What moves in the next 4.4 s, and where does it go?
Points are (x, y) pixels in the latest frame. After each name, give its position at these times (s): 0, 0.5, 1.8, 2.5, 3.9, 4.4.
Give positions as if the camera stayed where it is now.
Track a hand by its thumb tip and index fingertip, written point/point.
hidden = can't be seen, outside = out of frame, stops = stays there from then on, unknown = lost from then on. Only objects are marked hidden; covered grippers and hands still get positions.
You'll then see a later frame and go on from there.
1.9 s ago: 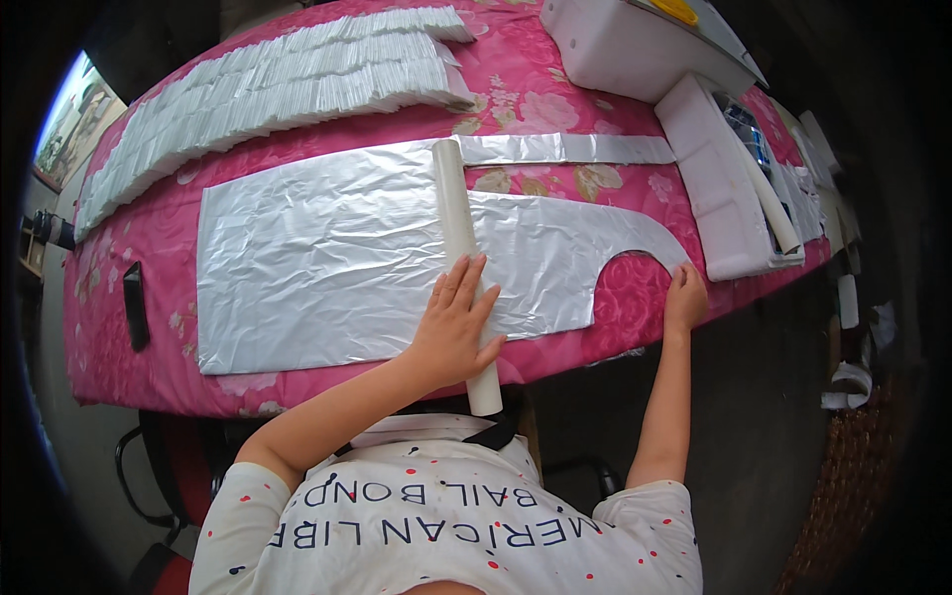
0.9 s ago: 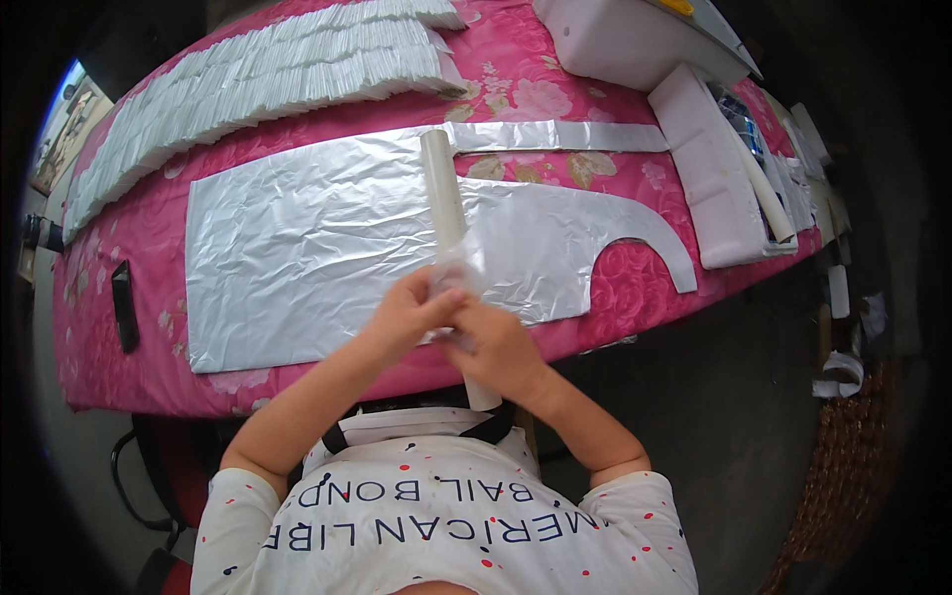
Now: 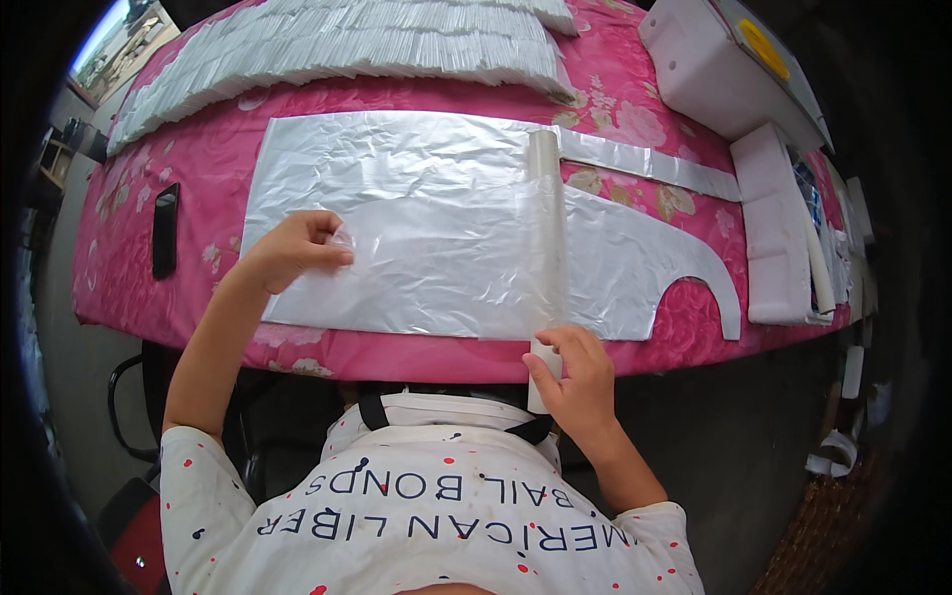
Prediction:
white plastic pipe: (546, 265) (551, 266) (541, 273) (540, 268) (548, 270) (498, 262)
translucent plastic apron: (424, 245) (469, 257) (456, 233) (456, 221) (436, 226) (442, 232)
left hand: (354, 259)/(351, 245) (440, 275)/(431, 267) (516, 278)/(522, 230) (517, 280)/(521, 232) (501, 180)/(512, 168) (448, 147)/(454, 144)
right hand: (522, 361)/(537, 337) (522, 297)/(526, 296) (532, 358)/(552, 357) (642, 140)/(637, 131) (558, 291)/(559, 257) (460, 323)/(450, 271)

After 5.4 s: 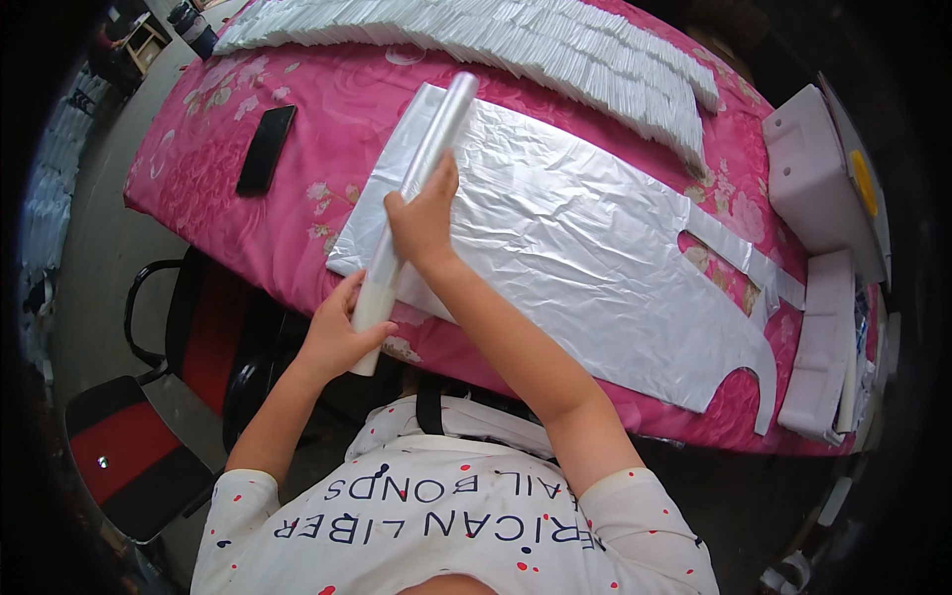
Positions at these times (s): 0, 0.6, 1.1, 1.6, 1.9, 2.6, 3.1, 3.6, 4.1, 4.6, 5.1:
white plastic pipe: (405, 216) (497, 192) (515, 214) (574, 232) (525, 278) (476, 337) (478, 344) (453, 402) (570, 297) (568, 305) (627, 281)
translucent plastic apron: (418, 181) (517, 166) (546, 185) (612, 206) (562, 253) (523, 315) (520, 323) (655, 298) (585, 258) (587, 259) (568, 273)
left hand: (392, 328)/(375, 275) (483, 328)/(471, 307) (506, 349)/(503, 327) (493, 290)/(523, 322) (483, 315)/(480, 348) (430, 399)/(432, 392) (435, 408)/(441, 389) (398, 436)/(415, 408) (550, 321)/(576, 294) (521, 402)/(555, 342) (523, 413)/(558, 356)
right hand: (391, 189)/(445, 149) (482, 214)/(488, 188) (521, 291)/(519, 250) (521, 318)/(516, 300) (512, 344)/(514, 327) (615, 239)/(601, 252) (605, 255)/(600, 259) (736, 259)/(730, 261) (644, 191)/(642, 197) (641, 183)/(646, 180) (640, 306)/(649, 269)

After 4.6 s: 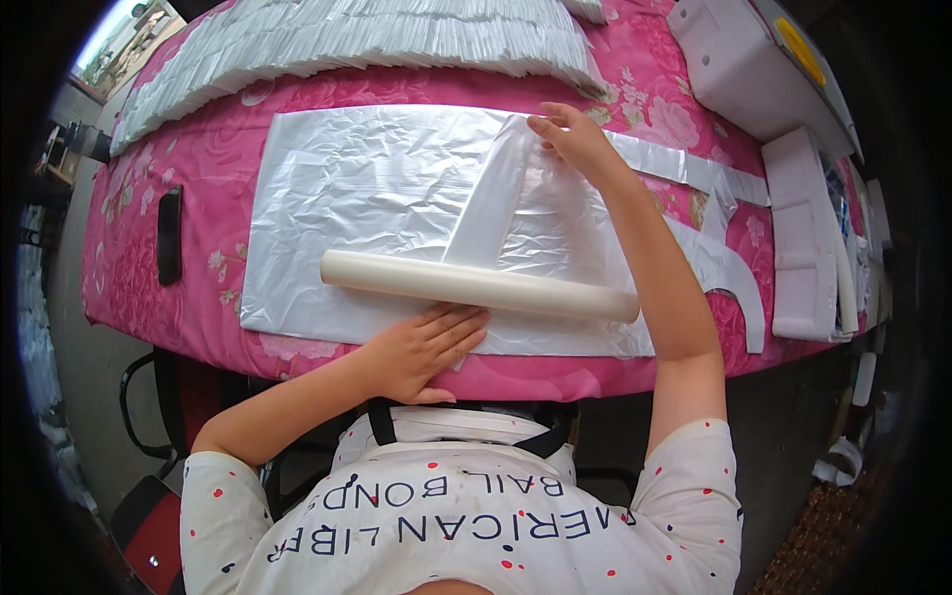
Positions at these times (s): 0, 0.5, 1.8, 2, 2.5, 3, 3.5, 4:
white plastic pipe: (479, 286) (539, 238) (485, 157) stops
translucent plastic apron: (483, 231) (470, 252) (475, 253) (476, 259) (475, 281) (481, 231) (482, 234) (474, 285)
left hand: (460, 399)/(478, 328) (468, 408)/(487, 341) (445, 393)/(464, 372) (446, 393)/(460, 372) (449, 348)/(456, 260) (476, 308)/(472, 246) (460, 275)/(472, 235) (440, 329)/(470, 296)
right hand: (525, 127)/(535, 121) (562, 261)/(558, 219) (503, 329)/(463, 308) (501, 332)/(467, 309) (500, 300)/(486, 285) (490, 257)/(498, 265) (509, 258)/(483, 232) (498, 310)/(481, 298)

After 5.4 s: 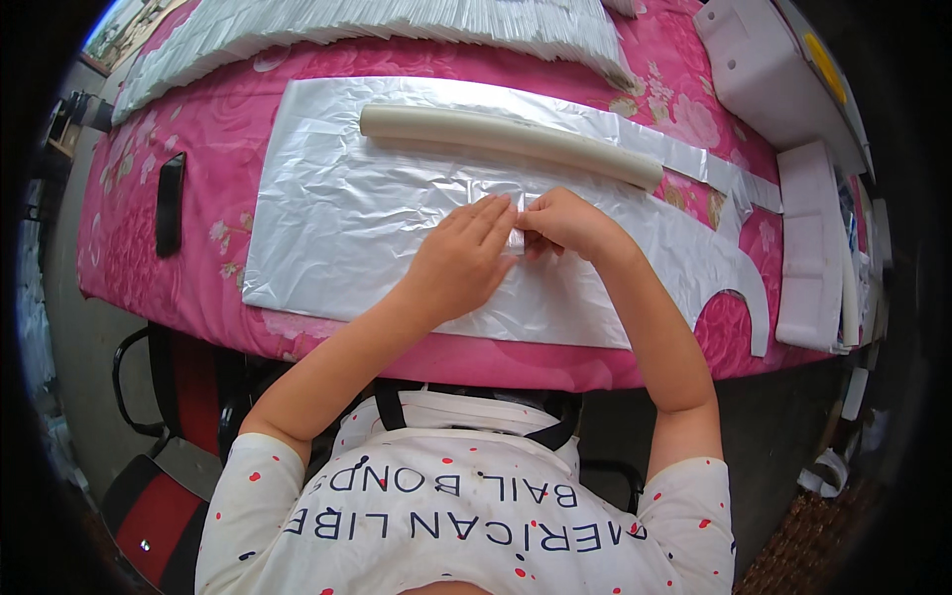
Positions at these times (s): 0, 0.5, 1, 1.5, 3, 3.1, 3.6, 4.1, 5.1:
white plastic pipe: (515, 137) (515, 137) (515, 137) (515, 137) (502, 209) (508, 212) (573, 255) (583, 259) (575, 269)
translucent plastic apron: (503, 220) (506, 226) (498, 221) (390, 367) (686, 111) stops
translucent plastic apron: hidden hidden (474, 216) (474, 216) (474, 216) (474, 216) (490, 219) (512, 220) (478, 216)
left hand: (504, 254)/(509, 196) (530, 285)/(499, 184) (405, 343)/(416, 327) (388, 387)/(390, 384) (526, 282)/(524, 214) (529, 288)/(535, 221) (588, 356)/(597, 302) (582, 310)/(583, 284) (547, 269)/(564, 219)
right hand: (509, 218)/(524, 241) (524, 252)/(540, 251) (447, 243)/(462, 179) (377, 383)/(355, 319) (574, 309)/(575, 268) (595, 310)/(596, 270) (747, 297)/(752, 288) (577, 341)/(587, 322) (551, 392)/(572, 391)

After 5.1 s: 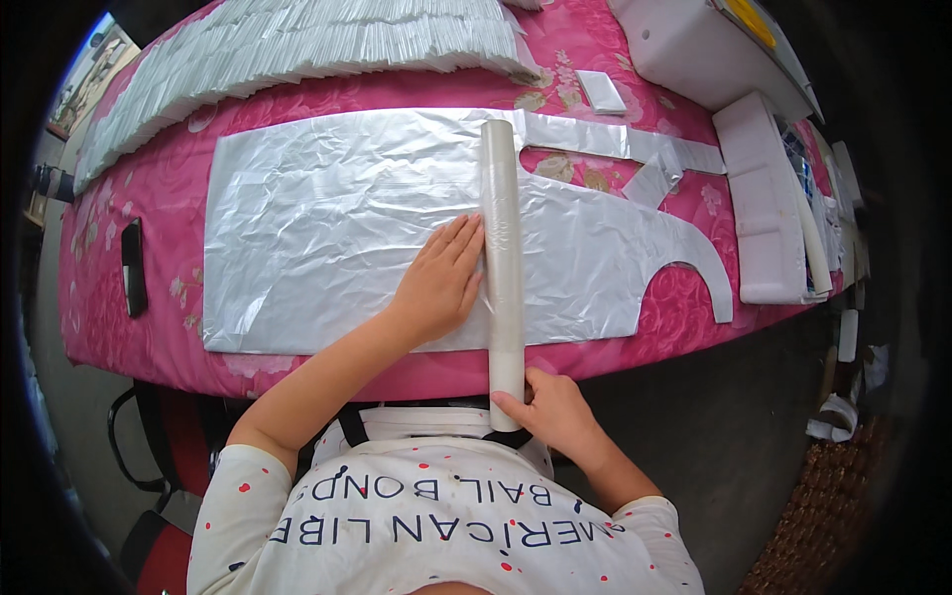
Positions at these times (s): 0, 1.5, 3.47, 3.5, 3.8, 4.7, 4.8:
white plastic pipe: (504, 271) (499, 262) (248, 274) (247, 275) (236, 271) (373, 327) (372, 331)
translucent plastic apron: (409, 235) (380, 217) (254, 236) (254, 237) (235, 230) (395, 288) (393, 292)
left hand: (473, 276)/(481, 224) (478, 281)/(482, 227) (240, 361)/(223, 337) (254, 368)/(222, 339) (268, 393)/(254, 343) (333, 396)/(363, 413) (328, 404)/(362, 421)
right hand: (497, 396)/(522, 391) (254, 226)/(256, 192) (243, 308)/(216, 277) (235, 306)/(209, 272) (208, 251)/(237, 192) (472, 145)/(477, 141) (487, 143)/(486, 140)

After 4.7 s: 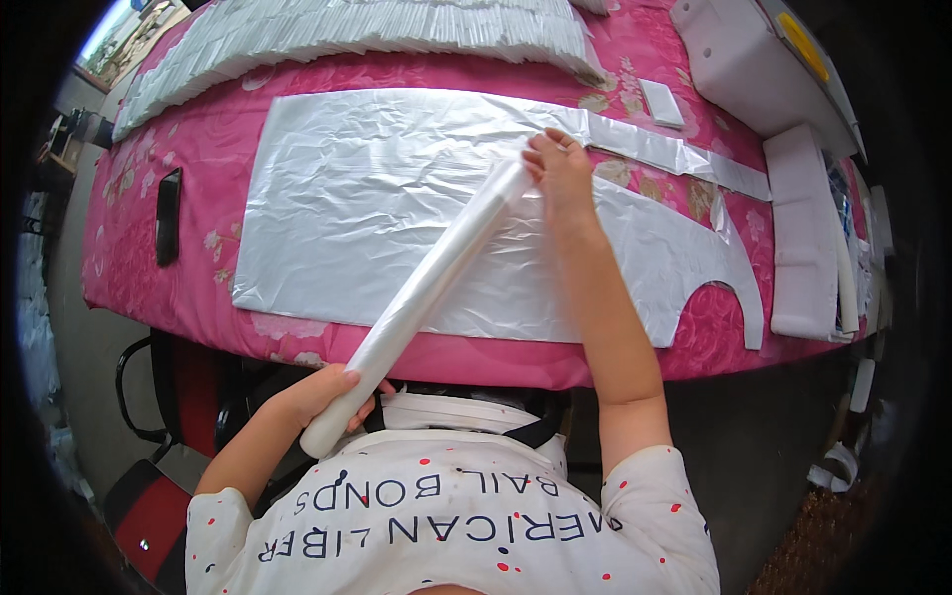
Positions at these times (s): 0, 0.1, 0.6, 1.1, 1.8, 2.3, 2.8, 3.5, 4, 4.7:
white plastic pipe: (412, 305) (410, 309) (406, 316) (400, 361) (476, 268) (476, 268) (631, 200) (487, 146) (483, 158) (483, 158)
translucent plastic apron: (442, 268) (437, 272) (430, 284) (571, 219) (481, 219) (476, 217) (473, 226) (474, 243) (469, 245) (475, 258)
left hand: (362, 369)/(388, 391) (355, 376)/(385, 399) (353, 384)/(387, 398) (349, 424)/(364, 416) (438, 325)/(463, 276) (471, 396)/(488, 332) (457, 396)/(493, 335) (475, 392)/(503, 341) (443, 378)/(458, 358) (430, 287)/(452, 241)
right hand: (533, 137)/(537, 134) (548, 137)/(545, 135) (502, 192)/(503, 203) (651, 147)/(650, 151) (530, 125)/(531, 128) (498, 230)/(501, 189) (622, 219)/(630, 180) (498, 159)/(478, 128) (505, 304)/(472, 282) (498, 274)/(490, 265)

